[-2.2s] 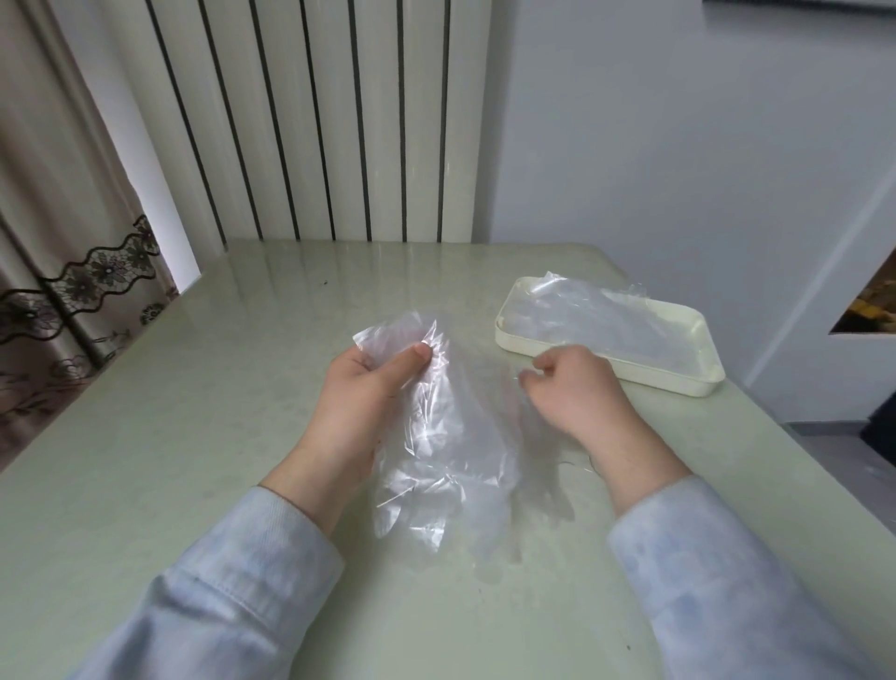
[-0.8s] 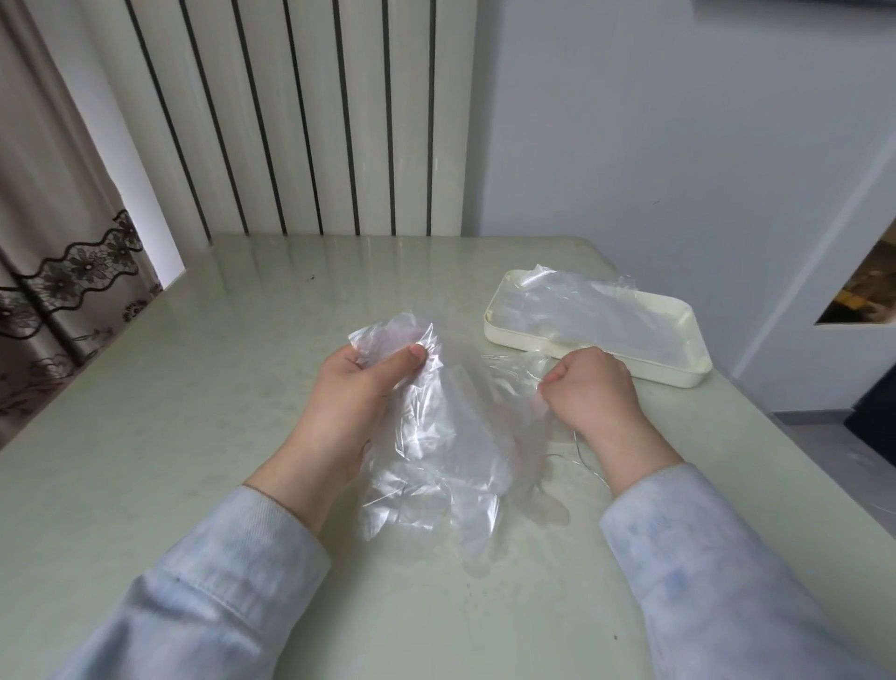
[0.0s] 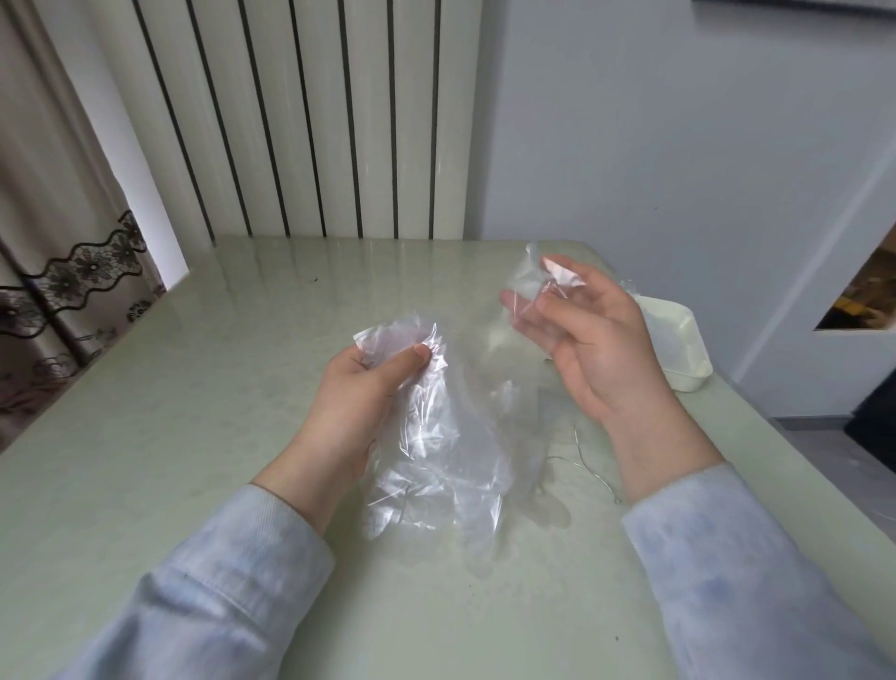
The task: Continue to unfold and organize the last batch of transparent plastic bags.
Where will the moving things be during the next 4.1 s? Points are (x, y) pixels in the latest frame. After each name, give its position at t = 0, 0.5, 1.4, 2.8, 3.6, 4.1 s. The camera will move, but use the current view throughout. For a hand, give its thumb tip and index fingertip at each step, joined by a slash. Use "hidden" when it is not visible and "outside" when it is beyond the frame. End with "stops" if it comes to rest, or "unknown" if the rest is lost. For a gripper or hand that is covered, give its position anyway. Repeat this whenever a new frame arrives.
bunch of clear plastic gloves: (435, 435) (406, 424) (420, 437) (436, 436) stops
clear plastic glove: (521, 372) (526, 379) (471, 441) hidden hidden hidden
clear plastic glove: hidden hidden hidden (531, 412) (526, 403) (523, 369)
left hand: (427, 350)/(431, 341) (413, 354)/(427, 371) (395, 322)/(433, 342) (422, 349)/(426, 355) stops
right hand: (536, 301)/(540, 264) (549, 229)/(553, 173) (446, 346)/(456, 309) (552, 368)/(564, 333) (549, 323)/(539, 329) (549, 257)/(548, 238)

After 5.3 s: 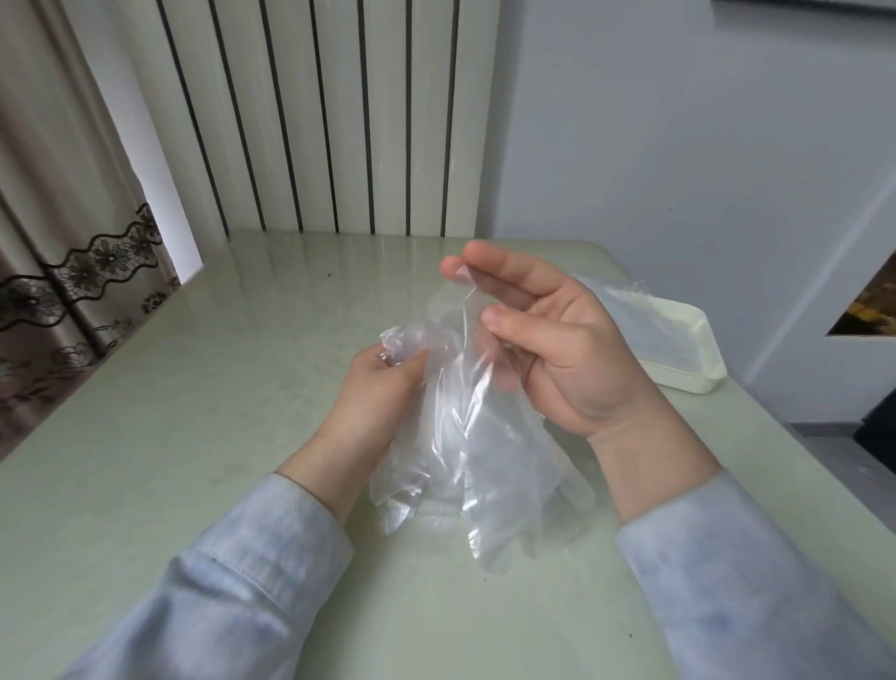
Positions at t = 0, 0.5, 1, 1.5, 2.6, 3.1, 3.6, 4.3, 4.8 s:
bunch of clear plastic gloves: (427, 435) (427, 433) (429, 434) (434, 436) (470, 434) (477, 417) (479, 422) (482, 412) (473, 423)
clear plastic glove: (501, 428) (495, 449) (496, 451) (489, 451) hidden hidden hidden hidden hidden
left hand: (452, 350)/(453, 357) (443, 354)/(456, 352) (447, 346)/(456, 359) (434, 312)/(468, 338) (469, 344)/(479, 356) (434, 327)/(483, 338) (470, 360)/(485, 360) (469, 359)/(496, 368) (448, 344)/(466, 350)
right hand: (479, 324)/(463, 266) (475, 352)/(462, 311) (439, 355)/(458, 296) (430, 354)/(471, 289) (481, 404)/(463, 367) (490, 356)/(489, 354) (485, 358)/(495, 355) (497, 353)/(488, 337) (479, 351)/(496, 363)

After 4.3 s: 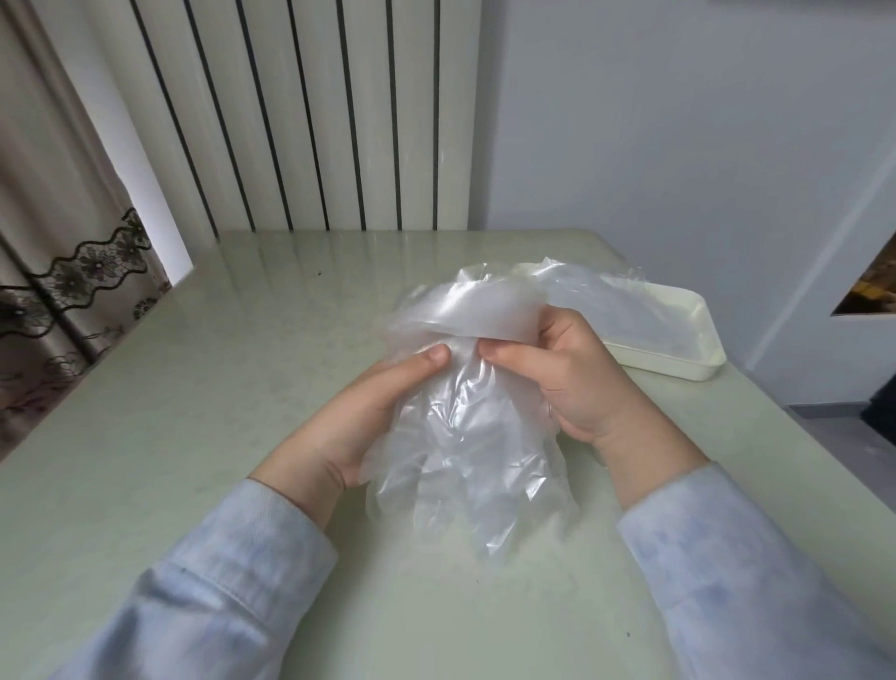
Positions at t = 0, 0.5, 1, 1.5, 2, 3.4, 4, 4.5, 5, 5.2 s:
bunch of clear plastic gloves: (469, 409) (462, 421) (448, 419) (445, 417) (447, 420) (434, 438) (436, 437) (447, 424) (444, 413) (433, 408)
clear plastic glove: hidden hidden (543, 416) (529, 381) (541, 374) (461, 423) (460, 434) hidden hidden hidden
left hand: (453, 355)/(482, 363) (434, 340)/(453, 345) (413, 331)/(429, 337) (410, 327)/(420, 332) (414, 333)/(427, 335) (426, 359)/(438, 360) (402, 308)/(462, 353) (412, 348)/(428, 353) (400, 338)/(417, 332) (392, 332)/(407, 326)
right hand: (483, 348)/(473, 332) (466, 347)/(485, 358) (528, 379)/(524, 380) (541, 314)/(526, 327) (557, 288)/(570, 286) (472, 329)/(475, 313) (462, 332)/(460, 320) (498, 327)/(493, 297) (485, 366)/(475, 288) (522, 349)/(506, 315)

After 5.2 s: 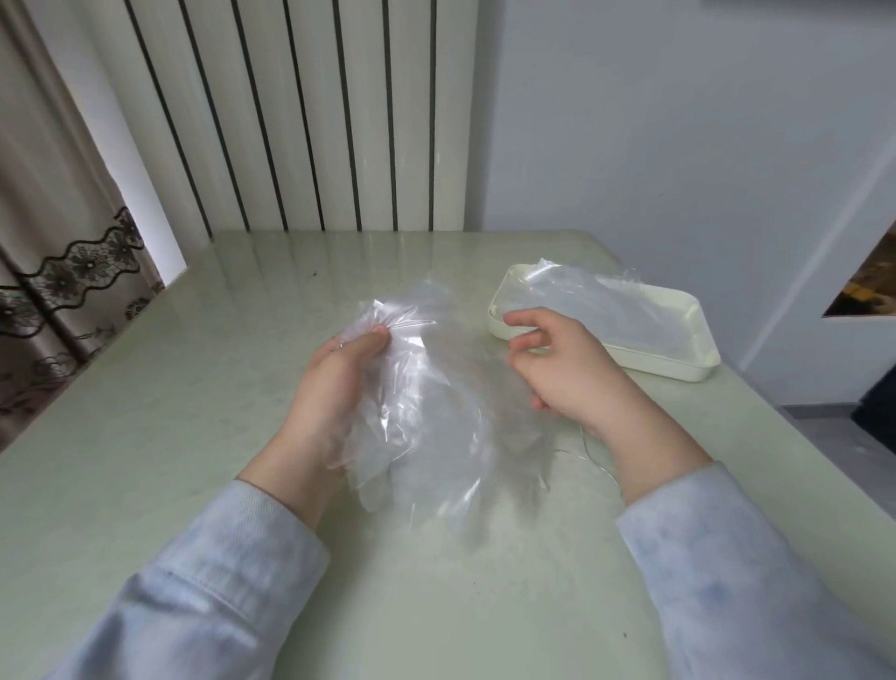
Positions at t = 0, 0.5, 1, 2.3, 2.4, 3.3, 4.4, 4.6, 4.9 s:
clear plastic glove: hidden (527, 416) (525, 391) (528, 415) (531, 408) (537, 400) (449, 421) (459, 433) (492, 483)
right hand: (519, 350)/(503, 316) (524, 367)/(518, 373) (544, 318)/(526, 293) (497, 378)/(530, 380) (488, 358)/(529, 367) (538, 367)/(482, 244) (469, 334)/(460, 322) (474, 340)/(451, 338) (529, 414)/(509, 414)

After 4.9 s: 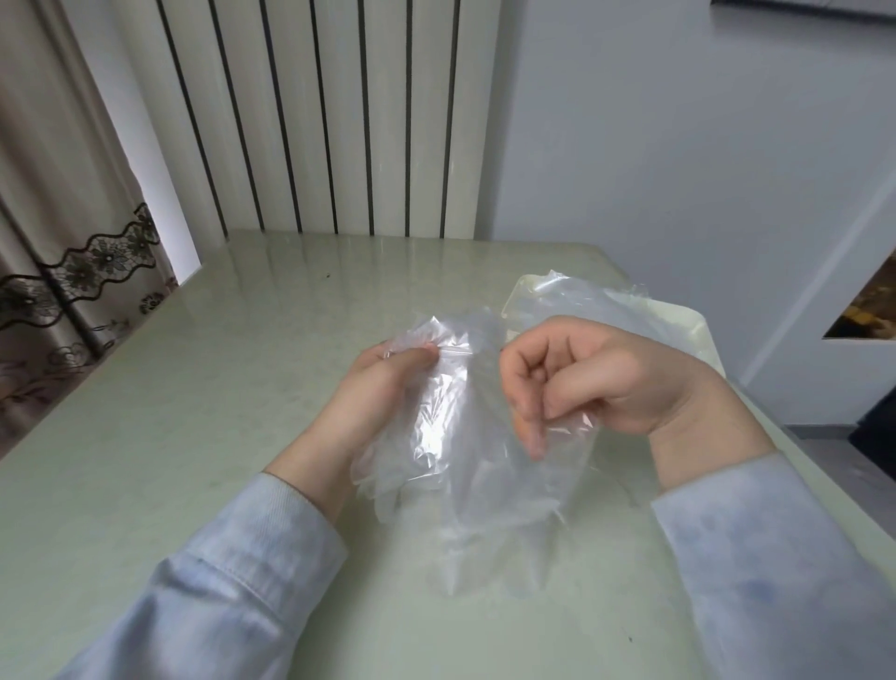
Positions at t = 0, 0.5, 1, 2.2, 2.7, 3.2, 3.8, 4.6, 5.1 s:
clear plastic glove: (511, 484) (501, 465) (505, 455) hidden hidden hidden hidden hidden hidden
clear plastic glove: hidden hidden hidden (538, 399) (538, 396) (536, 376) (538, 352) (503, 438) (490, 453)
left hand: (436, 357)/(445, 361) (435, 367)/(450, 362) (458, 359)/(470, 352) (438, 355)/(443, 352) (439, 356)/(443, 352) (440, 358)/(444, 356) (443, 359)/(448, 357) (450, 361)/(453, 351) (455, 363)/(459, 351)
right hand: (547, 420)/(531, 418) (457, 350)/(434, 319) (468, 326)/(463, 290) (527, 338)/(542, 350) (556, 333)/(553, 368) (556, 305)/(547, 320) (542, 301)/(580, 309) (497, 388)/(476, 311) (478, 381)/(463, 303)

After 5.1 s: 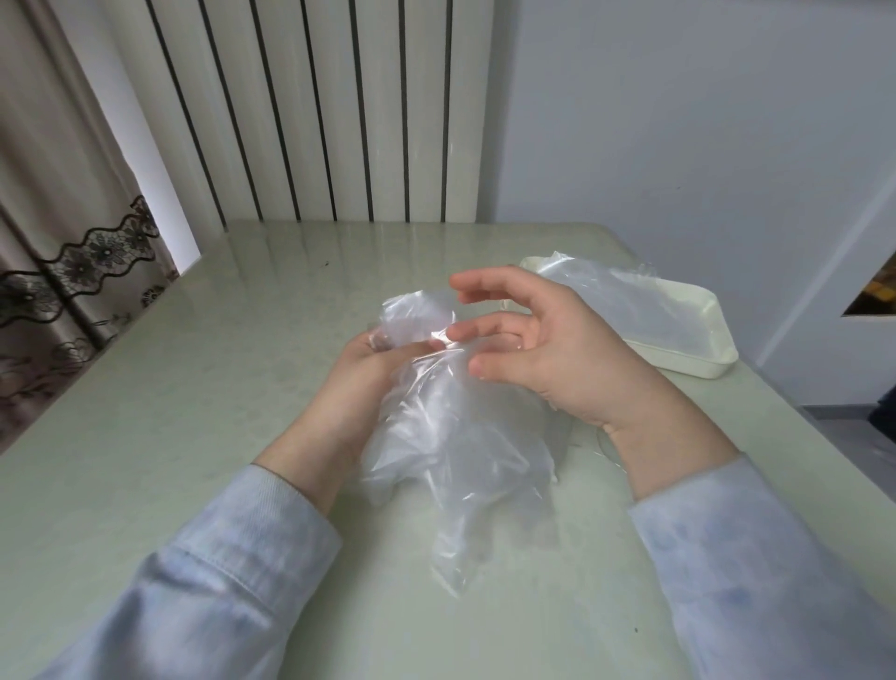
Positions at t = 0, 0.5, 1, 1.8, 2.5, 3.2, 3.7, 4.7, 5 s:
bunch of clear plastic gloves: (440, 415) (432, 413) (432, 411) (427, 411) (435, 416) (465, 416) (528, 341) (611, 229) (625, 246)
clear plastic glove: (487, 442) (481, 445) (498, 444) (531, 435) (494, 428) hidden hidden hidden hidden
left hand: (450, 348)/(454, 337) (443, 342)/(447, 337) (438, 344)/(443, 340) (441, 347)/(443, 345) (433, 354)/(453, 336) (464, 357)/(472, 338) (517, 267)/(528, 257) (552, 208)/(602, 227) (579, 230)/(580, 212)
right hand: (474, 367)/(455, 285) (453, 369)/(473, 322) (491, 356)/(496, 354) (488, 349)/(475, 350) (447, 319)/(432, 287) (472, 341)/(456, 299) (550, 276)/(531, 247) (651, 180)/(656, 184) (667, 211)/(674, 214)

